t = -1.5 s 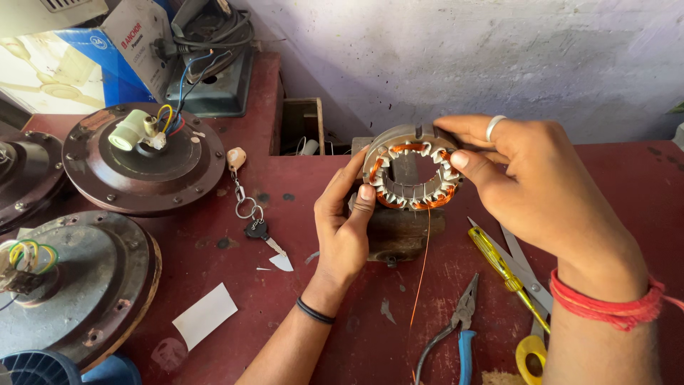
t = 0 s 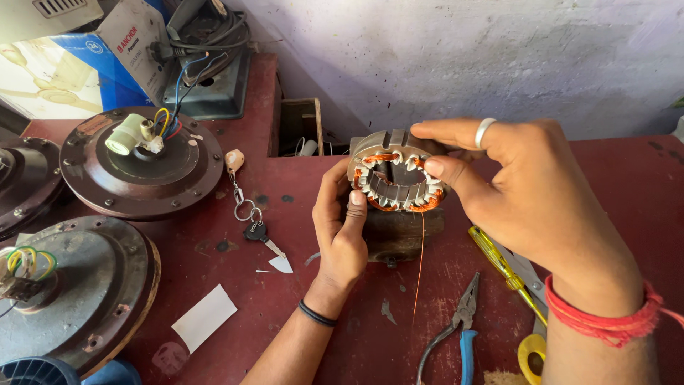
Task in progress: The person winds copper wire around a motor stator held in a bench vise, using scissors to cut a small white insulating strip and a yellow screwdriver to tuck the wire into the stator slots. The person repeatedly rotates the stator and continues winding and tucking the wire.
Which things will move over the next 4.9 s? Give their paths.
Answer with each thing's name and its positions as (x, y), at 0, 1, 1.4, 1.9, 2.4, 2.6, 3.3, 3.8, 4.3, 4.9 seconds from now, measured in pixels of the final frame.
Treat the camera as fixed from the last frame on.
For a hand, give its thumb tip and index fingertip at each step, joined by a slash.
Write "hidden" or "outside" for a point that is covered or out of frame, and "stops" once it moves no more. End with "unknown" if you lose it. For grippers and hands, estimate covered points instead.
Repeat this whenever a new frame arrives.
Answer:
left hand: (359, 186)/(359, 159) (368, 190)/(362, 158) (365, 188)/(364, 163) (361, 191)/(360, 164) (361, 198)/(371, 176) (359, 199)/(370, 170) (359, 199)/(373, 171) (361, 198)/(374, 170) (361, 199)/(374, 173) (372, 201)/(376, 179)
right hand: (436, 160)/(421, 128) (444, 154)/(430, 120) (439, 154)/(424, 122) (431, 153)/(419, 120) (426, 156)/(413, 124) (420, 160)/(410, 126) (417, 161)/(410, 127) (417, 157)/(410, 127) (417, 157)/(410, 128) (443, 166)/(429, 124)

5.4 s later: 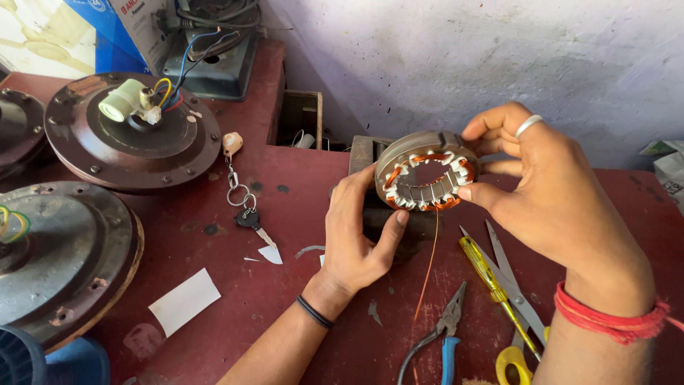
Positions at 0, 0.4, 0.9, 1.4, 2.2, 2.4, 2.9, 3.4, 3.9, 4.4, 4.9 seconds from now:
motor stator with copper windings: (426, 172) (432, 175) (419, 170) (419, 170) (414, 171) (411, 170) (407, 169) (412, 172) (413, 173) stops
yellow screwdriver: (496, 291) (496, 291) (496, 291) (496, 291) (496, 291) (496, 291) (496, 291) (496, 291) (496, 291) (496, 291) (486, 276)
left hand: (402, 212)/(379, 162) (405, 213)/(381, 161) (387, 197)/(366, 148) (405, 214)/(367, 149) (374, 204)/(360, 158) (367, 200)/(355, 163) (376, 201)/(359, 161) (382, 174)/(388, 141) (389, 174)/(396, 138) (394, 169)/(406, 136) (385, 167)/(402, 136)
right hand: (461, 183)/(465, 135) (456, 194)/(447, 143) (448, 200)/(434, 152) (447, 200)/(440, 162) (442, 194)/(436, 135) (445, 191)/(439, 129) (452, 178)/(430, 121) (453, 181)/(435, 126) (493, 168)/(498, 158) (537, 260)/(532, 258) (482, 293)/(496, 283)

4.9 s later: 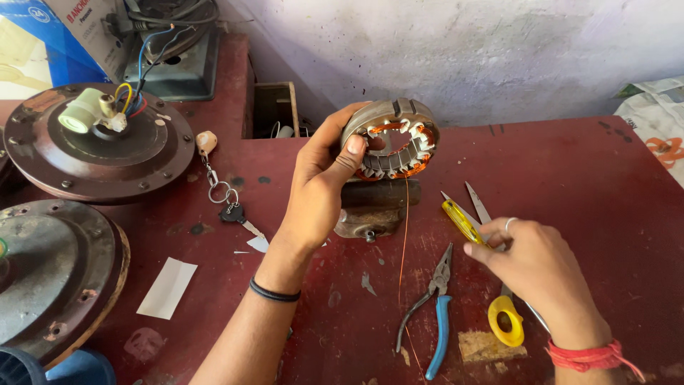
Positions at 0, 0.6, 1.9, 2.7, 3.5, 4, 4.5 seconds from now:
yellow screwdriver: (472, 233) (505, 200) (529, 267) (470, 238) (467, 243) (447, 239) (451, 235)
left hand: (361, 138)/(373, 108) (355, 138)/(368, 111) (344, 131)/(365, 107) (349, 131)/(367, 102) (356, 130)/(371, 97) stops
right hand: (471, 249)/(483, 238) (503, 213)/(510, 194) (525, 270)/(557, 252) (432, 242)/(452, 220) (431, 249)/(449, 217) (414, 248)/(431, 215) (417, 242)/(433, 208)

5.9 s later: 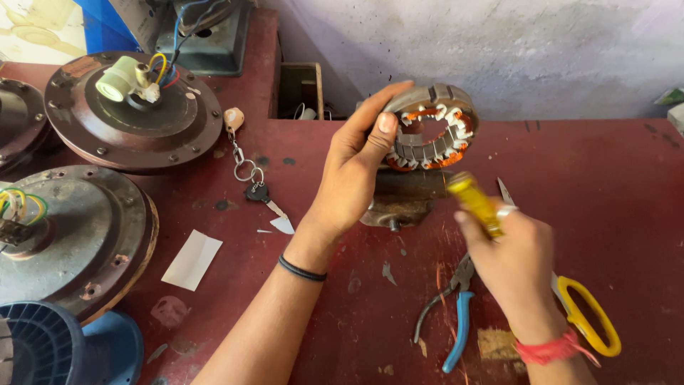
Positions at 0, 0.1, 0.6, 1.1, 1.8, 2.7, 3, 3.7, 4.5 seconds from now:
yellow screwdriver: (481, 211) (446, 224) (389, 233) (389, 233) (583, 202) (517, 170) (505, 176) (477, 173) (318, 303)
right hand: (461, 213)/(473, 201) (436, 229)/(450, 211) (387, 238)/(403, 225) (388, 239)/(402, 228) (548, 218)/(536, 205) (483, 195)/(481, 181) (469, 203)/(472, 186) (449, 199)/(454, 177) (346, 300)/(335, 281)

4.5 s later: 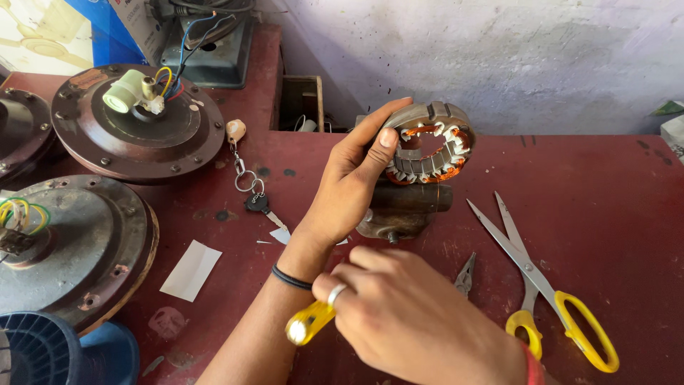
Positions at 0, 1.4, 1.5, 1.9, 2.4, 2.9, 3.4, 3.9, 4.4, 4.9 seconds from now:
yellow screwdriver: (317, 315) (314, 297) (398, 282) (491, 157) (487, 157) (489, 152) (486, 157) (479, 154) (498, 159) (565, 173)
left hand: (395, 132)/(411, 101) (398, 136)/(412, 105) (397, 136)/(413, 107) (397, 135)/(414, 108) (399, 133)/(413, 107) (394, 132)/(409, 103) (389, 135)/(407, 109) (386, 136)/(405, 123) (389, 149)/(405, 141) (389, 155)/(407, 153)
right hand: (344, 313)/(334, 293) (334, 291)/(331, 269) (387, 259)/(391, 248) (448, 177)/(449, 164) (441, 165)/(438, 154) (444, 162)/(442, 156) (441, 165)/(441, 160) (436, 163)/(433, 158) (452, 188)/(465, 139) (564, 185)/(548, 184)

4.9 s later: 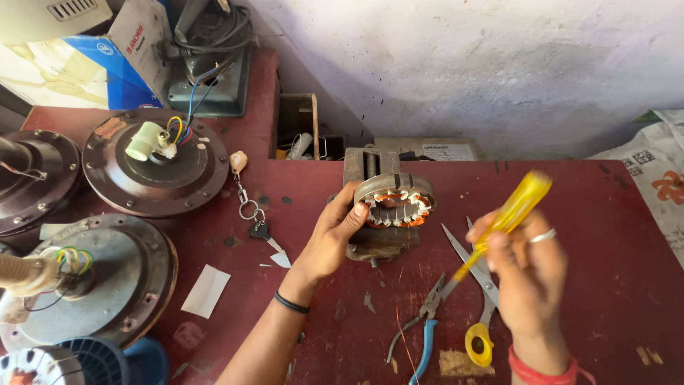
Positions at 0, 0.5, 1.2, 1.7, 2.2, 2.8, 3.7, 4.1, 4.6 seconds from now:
yellow screwdriver: (500, 225) (397, 242) (293, 312) (282, 323) (304, 280) (287, 300) (282, 293) (309, 256) (321, 251)
right hand: (497, 236)/(489, 230) (394, 259)/(381, 246) (333, 311)/(304, 291) (325, 325)/(294, 300) (321, 290)/(304, 274) (309, 306)/(305, 290) (295, 298)/(294, 278) (323, 261)/(328, 250) (331, 265)/(339, 245)

